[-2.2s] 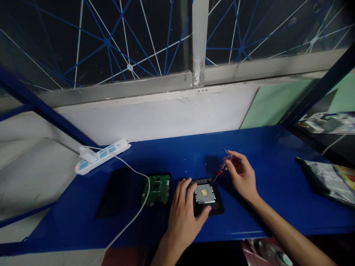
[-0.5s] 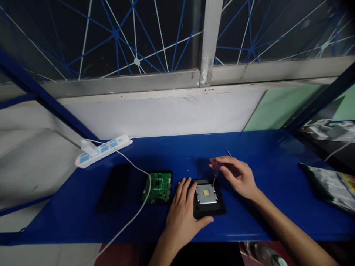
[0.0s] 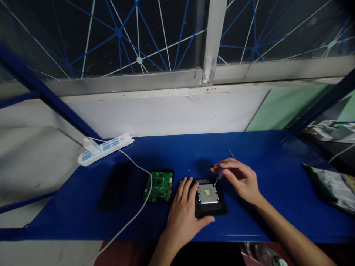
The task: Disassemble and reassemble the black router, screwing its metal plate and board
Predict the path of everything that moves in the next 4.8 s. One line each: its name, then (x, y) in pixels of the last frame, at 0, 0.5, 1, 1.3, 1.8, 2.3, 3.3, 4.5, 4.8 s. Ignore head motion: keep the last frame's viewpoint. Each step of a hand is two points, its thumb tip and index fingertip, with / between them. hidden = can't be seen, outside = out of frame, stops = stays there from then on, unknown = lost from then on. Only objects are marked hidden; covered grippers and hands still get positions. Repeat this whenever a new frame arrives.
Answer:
right hand: (224, 171)/(221, 167) (222, 171)/(221, 163) (224, 171)/(220, 158) (221, 174)/(220, 165) (227, 171)/(221, 159) (229, 171)/(225, 157) (220, 173)/(221, 161) (224, 173)/(222, 159) (223, 175)/(220, 164)

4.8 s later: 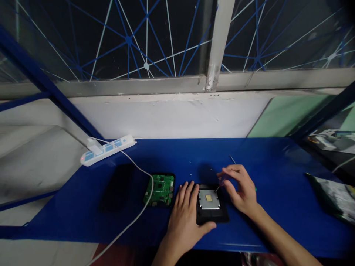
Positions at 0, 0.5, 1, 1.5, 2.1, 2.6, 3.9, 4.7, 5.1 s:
screwdriver with clear purple and red handle: (222, 180) (223, 182) (222, 180) (222, 181) (223, 179) (221, 181) (217, 172) (218, 171) (227, 172)
right hand: (225, 181)/(222, 170) (224, 180)/(224, 170) (226, 178)/(224, 167) (224, 179)/(223, 167) (230, 179)/(227, 162) (224, 180)/(223, 171) (220, 174)/(224, 167) (222, 173)/(228, 166) (234, 167)/(239, 160)

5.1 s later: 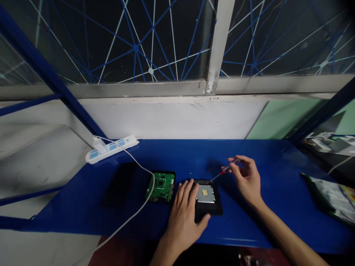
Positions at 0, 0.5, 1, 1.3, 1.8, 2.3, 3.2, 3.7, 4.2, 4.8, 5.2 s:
screwdriver with clear purple and red handle: (225, 170) (229, 180) (228, 182) (228, 181) (228, 181) (227, 181) (218, 182) (219, 182) stops
left hand: (203, 213)/(199, 185) (209, 211)/(213, 204) (209, 214)/(214, 204) (209, 214)/(214, 204) (209, 215)/(213, 198) (211, 215)/(215, 202) (209, 219)/(198, 182) (206, 218)/(197, 182) unknown
right hand: (232, 165)/(237, 158) (234, 174)/(236, 167) (231, 175)/(233, 168) (230, 175)/(233, 168) (231, 174)/(234, 167) (231, 174)/(234, 167) (217, 182)/(213, 174) (225, 181)/(219, 172) (221, 183)/(220, 174) (221, 182)/(218, 169) (228, 180)/(220, 170)

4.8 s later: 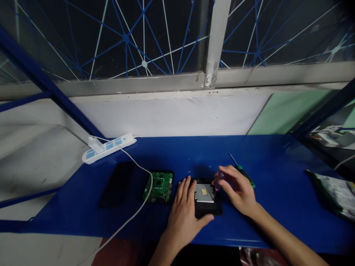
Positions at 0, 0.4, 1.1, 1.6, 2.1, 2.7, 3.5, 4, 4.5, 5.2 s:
right hand: (220, 182)/(217, 169) (228, 180)/(220, 169) (224, 181)/(220, 166) (228, 182)/(219, 169) (220, 183)/(219, 172) (219, 186)/(220, 174) (225, 184)/(218, 173) (225, 187)/(218, 176) (218, 187)/(218, 177) (222, 188)/(218, 178)

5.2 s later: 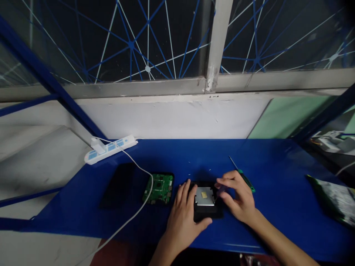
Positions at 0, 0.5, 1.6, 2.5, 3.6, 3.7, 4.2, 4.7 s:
screwdriver with clear purple and red handle: (220, 190) (220, 186) (221, 187) (215, 173) (212, 180) stops
left hand: (204, 219)/(196, 187) (204, 219)/(196, 186) (204, 220)/(196, 187) (209, 224)/(196, 186) (207, 223)/(197, 195) (207, 223)/(197, 195) (207, 222)/(197, 196) (207, 222)/(198, 200)
right hand: (220, 191)/(217, 181) (219, 187)/(219, 178) (222, 187)/(221, 178) (221, 172)/(226, 166) (217, 171)/(219, 165) stops

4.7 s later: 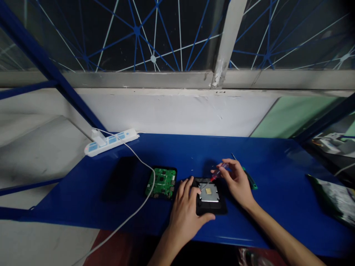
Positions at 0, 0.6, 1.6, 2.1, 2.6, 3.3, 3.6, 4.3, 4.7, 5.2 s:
screwdriver with clear purple and red handle: (216, 176) (216, 176) (203, 181) (204, 181) (205, 179) (205, 180) (204, 182) (205, 186) (205, 181) (204, 182)
left hand: (209, 217)/(201, 195) (208, 215)/(201, 195) (210, 217)/(200, 182) unknown
right hand: (221, 167)/(223, 162) (222, 170)/(223, 163) (206, 181)/(200, 170) (210, 180)/(205, 168) (210, 182)/(205, 166) (211, 183)/(204, 168) (204, 184)/(202, 172) (207, 189)/(201, 177) (210, 183)/(206, 165) (209, 184)/(202, 169)

